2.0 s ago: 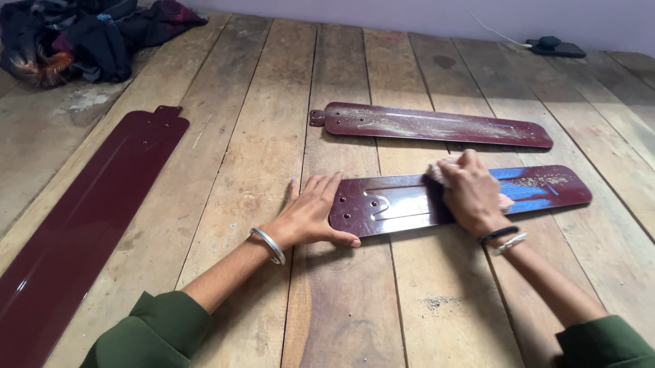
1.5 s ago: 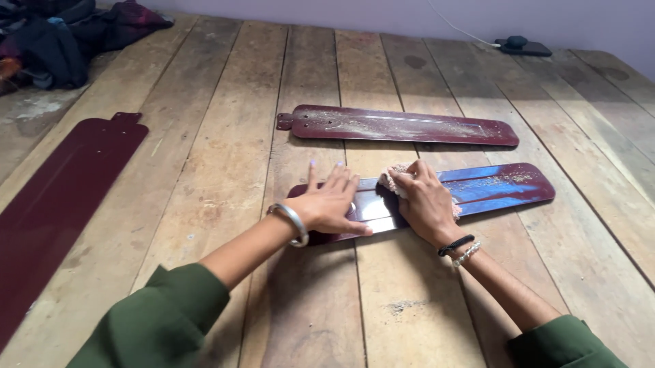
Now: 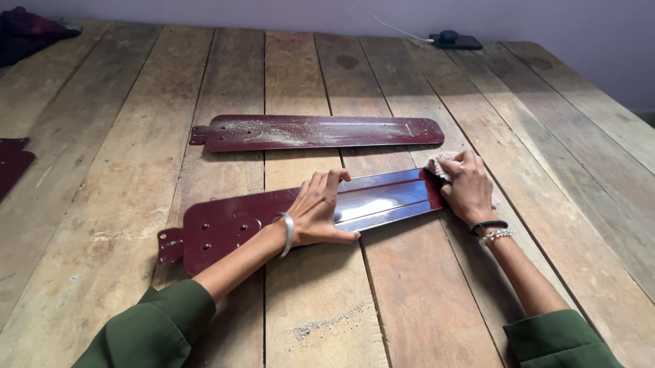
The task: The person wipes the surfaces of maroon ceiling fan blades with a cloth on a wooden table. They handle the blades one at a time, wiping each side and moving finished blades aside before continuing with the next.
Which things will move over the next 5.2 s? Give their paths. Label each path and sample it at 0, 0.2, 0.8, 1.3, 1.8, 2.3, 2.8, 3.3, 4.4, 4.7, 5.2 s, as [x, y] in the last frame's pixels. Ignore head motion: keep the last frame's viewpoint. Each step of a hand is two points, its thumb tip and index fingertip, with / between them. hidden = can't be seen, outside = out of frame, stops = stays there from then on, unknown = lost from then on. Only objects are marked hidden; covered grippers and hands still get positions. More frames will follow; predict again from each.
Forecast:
maroon ceiling fan blade: [322, 213] [317, 215] [308, 226] [315, 224] [310, 224] [306, 225] [308, 224] [308, 226] [311, 225] [307, 227] [306, 227]
pale pink cloth: [452, 172] [461, 175] [390, 196] [469, 177] [460, 186] [439, 201] [393, 196] [373, 195] [472, 197] [366, 204] [377, 203]
left hand: [355, 237]/[344, 177] [348, 242]/[339, 181] [332, 253]/[322, 192] [337, 259]/[325, 193] [338, 261]/[327, 192] stops
right hand: [451, 184]/[440, 162] [462, 186]/[449, 165] [398, 208]/[377, 187] [459, 179]/[450, 161] [443, 191]/[441, 175] [433, 204]/[434, 199] [391, 210]/[377, 191] [364, 214]/[357, 191] [453, 194]/[452, 181] [371, 219]/[353, 200] [378, 216]/[372, 195]

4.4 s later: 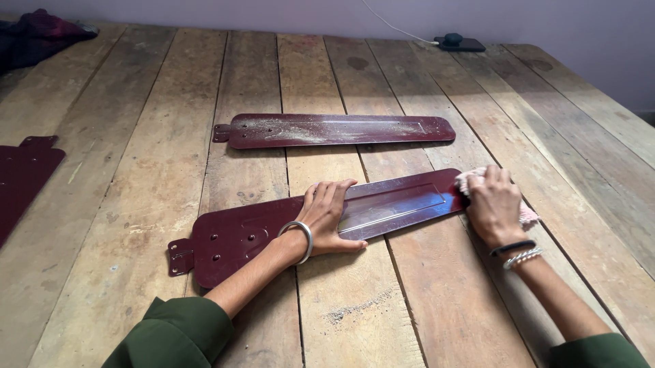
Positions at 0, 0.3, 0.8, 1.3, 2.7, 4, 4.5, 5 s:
maroon ceiling fan blade: [336, 218] [332, 220] [331, 220] [330, 218] [323, 228] [334, 224] [337, 225] [328, 228]
pale pink cloth: [486, 190] [388, 197] [397, 197] [437, 179] [214, 224] [228, 231] [329, 221] [415, 195]
left hand: [363, 252]/[351, 181] [362, 251]/[350, 181] [361, 251]/[350, 183] [364, 248]/[346, 179] [166, 271]/[167, 257] [182, 271]/[158, 198] [180, 271]/[167, 197] [273, 282]/[264, 223]
right hand: [468, 188]/[467, 176] [393, 212]/[376, 194] [399, 209]/[392, 189] [425, 182]/[421, 172] [237, 240]/[202, 228] [204, 249]/[186, 226] [297, 234]/[289, 200] [389, 202]/[387, 177]

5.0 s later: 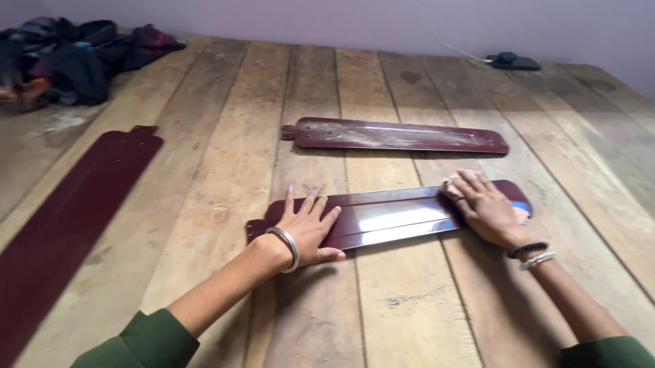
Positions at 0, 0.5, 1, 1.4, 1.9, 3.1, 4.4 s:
maroon ceiling fan blade: [394, 216] [393, 201] [381, 203] [375, 215] [385, 215] [387, 223] [393, 219]
pale pink cloth: [476, 194] [460, 193] [437, 155] [360, 193] [447, 186] [285, 214] [418, 206]
left hand: [341, 259]/[334, 207] [334, 218]/[334, 215] [304, 190]/[312, 195] [304, 206]/[309, 198] [341, 214]/[318, 209] [236, 252]/[256, 219] [280, 248]/[271, 236]
right hand: [449, 199]/[447, 176] [447, 200]/[432, 179] [424, 172]/[410, 139] [355, 198]/[347, 181] [436, 175]/[439, 177] [277, 252]/[257, 240] [389, 209]/[394, 178]

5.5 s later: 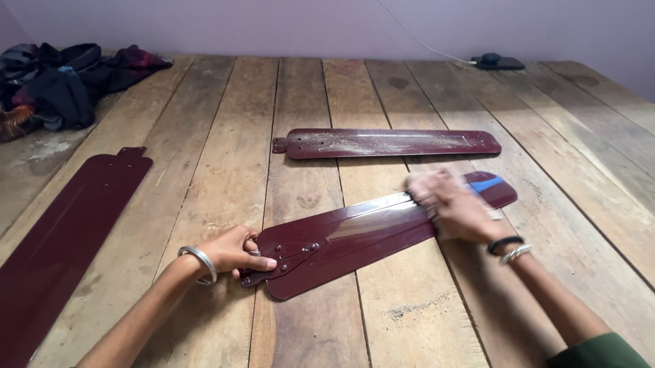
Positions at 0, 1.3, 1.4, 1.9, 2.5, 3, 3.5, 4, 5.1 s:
pale pink cloth: [442, 192] [285, 281] [305, 272] [285, 273] [305, 281] [375, 231] [456, 194] [437, 199] [431, 213]
left hand: [273, 267]/[267, 255] [243, 257]/[259, 250] [241, 255]/[246, 237] [250, 263]/[251, 248] [249, 263]/[250, 248] [251, 246]/[250, 239] [410, 241]/[403, 210] [413, 245]/[408, 206] [392, 225]/[392, 210]
right hand: [434, 200]/[418, 178] [306, 298]/[271, 294] [329, 291]/[298, 290] [304, 295]/[275, 291] [314, 314]/[304, 308] [365, 244]/[360, 225] [449, 197]/[444, 175] [420, 222]/[419, 191] [457, 233]/[423, 210]

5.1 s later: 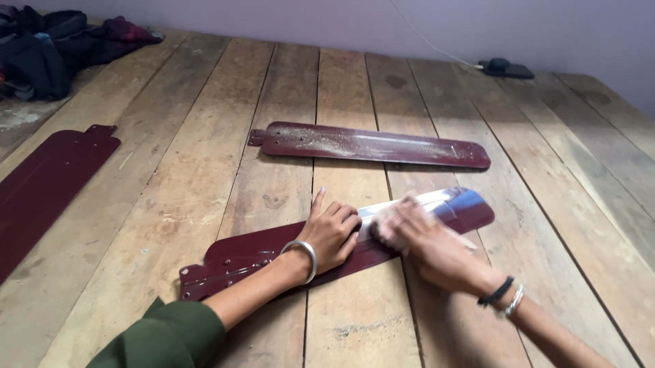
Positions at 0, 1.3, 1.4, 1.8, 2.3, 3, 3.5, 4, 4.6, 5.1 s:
maroon ceiling fan blade: [348, 243] [349, 233] [347, 236] [353, 236] [359, 237] [349, 248] [343, 249] [337, 249] [330, 251] [332, 252]
pale pink cloth: [397, 225] [469, 198] [469, 196] [433, 210] [404, 224] [363, 246] [259, 253] [215, 260] [241, 251] [392, 225]
left hand: [355, 234]/[357, 218] [358, 232]/[360, 214] [357, 233]/[359, 216] [359, 238]/[357, 218] [349, 253]/[349, 214] [201, 309]/[203, 248] [200, 306]/[187, 271] [202, 300]/[178, 251] [203, 305]/[181, 252] [202, 307]/[184, 271]
right hand: [422, 248]/[388, 221] [478, 211]/[457, 196] [479, 205]/[459, 189] [444, 225]/[419, 208] [426, 238]/[398, 223] [381, 260]/[353, 248] [282, 267]/[253, 258] [233, 261]/[206, 258] [253, 265]/[234, 259] [404, 251]/[390, 225]

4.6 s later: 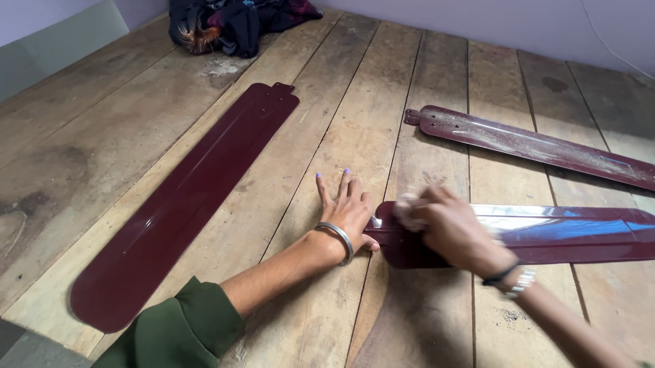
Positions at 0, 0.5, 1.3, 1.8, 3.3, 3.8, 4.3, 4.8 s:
maroon ceiling fan blade: [522, 234] [525, 236] [529, 234] [521, 236] [501, 228] [503, 231] [516, 230] [510, 239]
pale pink cloth: [418, 213] [573, 229] [500, 257] outside [583, 230] [563, 222] [624, 226] [601, 229]
left hand: [375, 250]/[359, 200] [375, 251]/[362, 216] [369, 239]/[371, 226] [484, 261]/[507, 237] [522, 240]/[547, 231] [522, 237]/[533, 232] [512, 216]/[556, 217] [424, 220]/[440, 222]
right hand: [427, 228]/[409, 218] [585, 258]/[567, 229] [488, 276]/[478, 257] [646, 215]/[650, 220] [576, 235]/[566, 229] [558, 221]/[552, 220] [592, 216]/[588, 213] [568, 215]/[567, 214]

